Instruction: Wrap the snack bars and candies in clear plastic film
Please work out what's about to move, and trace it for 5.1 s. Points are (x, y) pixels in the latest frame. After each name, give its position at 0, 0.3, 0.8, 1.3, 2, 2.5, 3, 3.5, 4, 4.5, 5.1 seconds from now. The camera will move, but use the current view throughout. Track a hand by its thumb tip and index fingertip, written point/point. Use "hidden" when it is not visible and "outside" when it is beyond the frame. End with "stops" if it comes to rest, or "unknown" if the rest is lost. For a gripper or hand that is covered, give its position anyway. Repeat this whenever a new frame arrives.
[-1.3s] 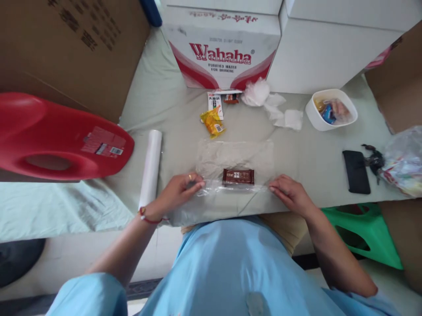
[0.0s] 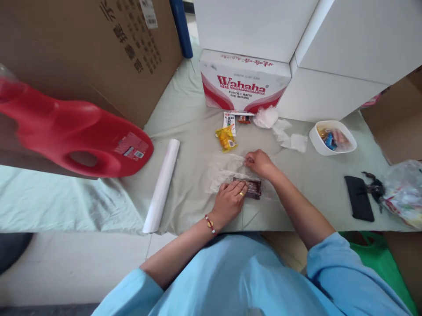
brown chocolate snack bar: (248, 188) (245, 185) (233, 187) (250, 184) (245, 185) (242, 181) (249, 178) (257, 193) (353, 128) (321, 136) hidden
clear plastic film sheet: (236, 177) (235, 178) (237, 187) (255, 186) (247, 186) (242, 181) (249, 178) (256, 193) (353, 128) (321, 136) hidden
left hand: (243, 194)/(249, 187) (238, 195)/(247, 190) (214, 173)/(211, 168) (247, 191)/(252, 187) (247, 204)/(254, 189) (224, 205)/(231, 205) (234, 190)/(232, 181) (246, 196)/(244, 189) (210, 211)/(214, 206) stops
right hand: (245, 163)/(244, 160) (247, 186)/(239, 184) (247, 196)/(235, 191) (251, 199)/(241, 196) (259, 182)/(258, 184) (227, 192)/(234, 177) (251, 180)/(247, 174) (265, 190)/(260, 180) (361, 121)/(370, 116) (319, 129)/(319, 132) (296, 144)/(297, 147)

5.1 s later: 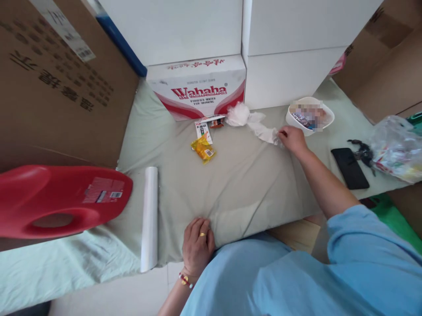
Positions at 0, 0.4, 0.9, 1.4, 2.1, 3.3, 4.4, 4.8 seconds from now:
clear plastic film sheet: (271, 136) (277, 175) (247, 183) (248, 198) (245, 198) (253, 193) (241, 175) (241, 176)
left hand: (207, 228)/(212, 220) (210, 218)/(214, 218) (234, 192)/(231, 201) (223, 200)/(219, 207) (220, 214)/(213, 213) (222, 202)/(220, 195) (202, 205)/(194, 189) (210, 192)/(210, 189)
right hand: (275, 133)/(278, 135) (270, 180)/(266, 181) (265, 186)/(262, 189) (273, 185)/(273, 189) (265, 185)/(260, 183) (276, 168)/(277, 172) (274, 170)/(272, 174) (280, 165)/(279, 154)

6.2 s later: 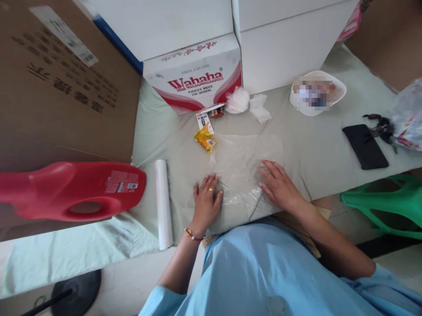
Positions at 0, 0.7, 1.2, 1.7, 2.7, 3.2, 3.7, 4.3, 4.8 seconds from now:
yellow snack packet: (205, 139) (205, 139) (205, 139) (202, 131) (239, 166) (245, 167) stops
clear plastic film sheet: (247, 169) (247, 176) (242, 173) (242, 173) (242, 173) (242, 173) (242, 173) (239, 163) (236, 158)
left hand: (219, 191)/(219, 179) (216, 191)/(218, 181) (224, 176)/(225, 162) (229, 178)/(225, 162) (227, 176)/(225, 161) (215, 185)/(214, 170) (229, 207)/(230, 194) (214, 182)/(217, 185) (208, 168)/(204, 165)
right hand: (263, 182)/(259, 169) (219, 215)/(210, 204) (224, 166)/(220, 166) (204, 129)/(204, 125) (242, 172)/(231, 161) (275, 195)/(269, 178) (281, 177)/(275, 178) (273, 177)/(272, 178) (258, 139)/(256, 137)

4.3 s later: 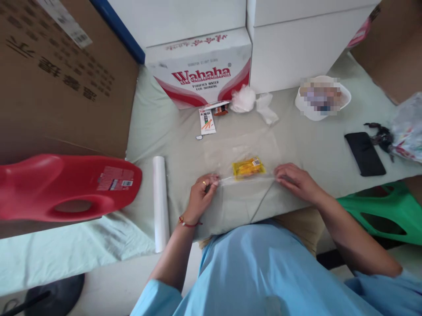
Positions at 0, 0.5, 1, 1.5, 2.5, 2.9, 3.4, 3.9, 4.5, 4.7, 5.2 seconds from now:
yellow snack packet: (248, 168) (248, 168) (248, 167) (241, 167) (248, 165) (246, 165) (238, 164) (238, 180) (363, 69) (350, 69) (332, 89)
clear plastic film sheet: (244, 164) (239, 158) (238, 160) (245, 166) (257, 165) (252, 166) (238, 164) (238, 180) (363, 69) (350, 69) (332, 89)
left hand: (217, 183)/(219, 185) (209, 167)/(206, 163) (235, 181)/(246, 174) (230, 179)/(237, 179) (253, 178)/(256, 164) (252, 183)/(253, 164) (236, 197)/(243, 192) (239, 184)/(237, 176) (209, 203)/(210, 198) (207, 212)/(208, 207) (208, 213)/(212, 209)
right hand: (278, 180)/(276, 181) (263, 140)/(261, 138) (238, 143)/(235, 139) (248, 175)/(236, 173) (263, 174)/(255, 171) (268, 160)/(268, 161) (228, 176)/(235, 162) (242, 175)/(236, 173) (370, 66)/(389, 41) (357, 65)/(359, 60) (295, 85)/(290, 84)

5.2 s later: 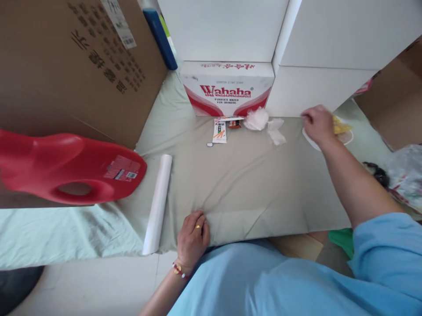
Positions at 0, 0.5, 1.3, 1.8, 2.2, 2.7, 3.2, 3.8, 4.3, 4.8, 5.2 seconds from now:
clear plastic film sheet: (276, 131) (261, 160) (257, 196) (246, 192) (246, 195) (245, 218) (257, 216) (255, 209) (255, 209) (247, 202) (240, 183)
left hand: (204, 222)/(209, 218) (203, 223)/(208, 219) (231, 197)/(230, 198) (231, 195)/(227, 194) (235, 194)/(230, 195) (224, 186)/(222, 189) (237, 213)/(235, 201) (223, 192)/(221, 189) (250, 187)/(242, 197) (239, 191)/(238, 196) (208, 180)/(207, 184)
right hand: (305, 117)/(300, 115) (267, 160)/(265, 161) (261, 200)/(257, 200) (259, 199)/(256, 200) (252, 213)/(254, 197) (271, 195)/(270, 198) (277, 193)/(274, 194) (288, 185)/(285, 187) (304, 178)/(304, 174) (252, 192)/(256, 175) (270, 178)/(269, 178)

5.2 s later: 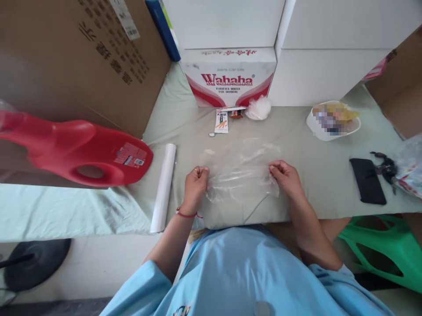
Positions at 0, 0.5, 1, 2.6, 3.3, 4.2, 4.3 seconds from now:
clear plastic film sheet: (240, 171) (248, 176) (244, 177) (226, 175) stops
white sachet with small print: (233, 108) (233, 108) (233, 108) (225, 112) (233, 119) (225, 116) (219, 120)
left hand: (209, 167)/(208, 172) (222, 188)/(224, 171) (227, 170)/(229, 158) (228, 173)/(225, 158) stops
right hand: (270, 166)/(269, 167) (283, 165)/(284, 161) (259, 179)/(256, 164) (227, 110)/(227, 113) (232, 124)/(236, 119) (221, 122)/(229, 117) (216, 126)/(227, 117)

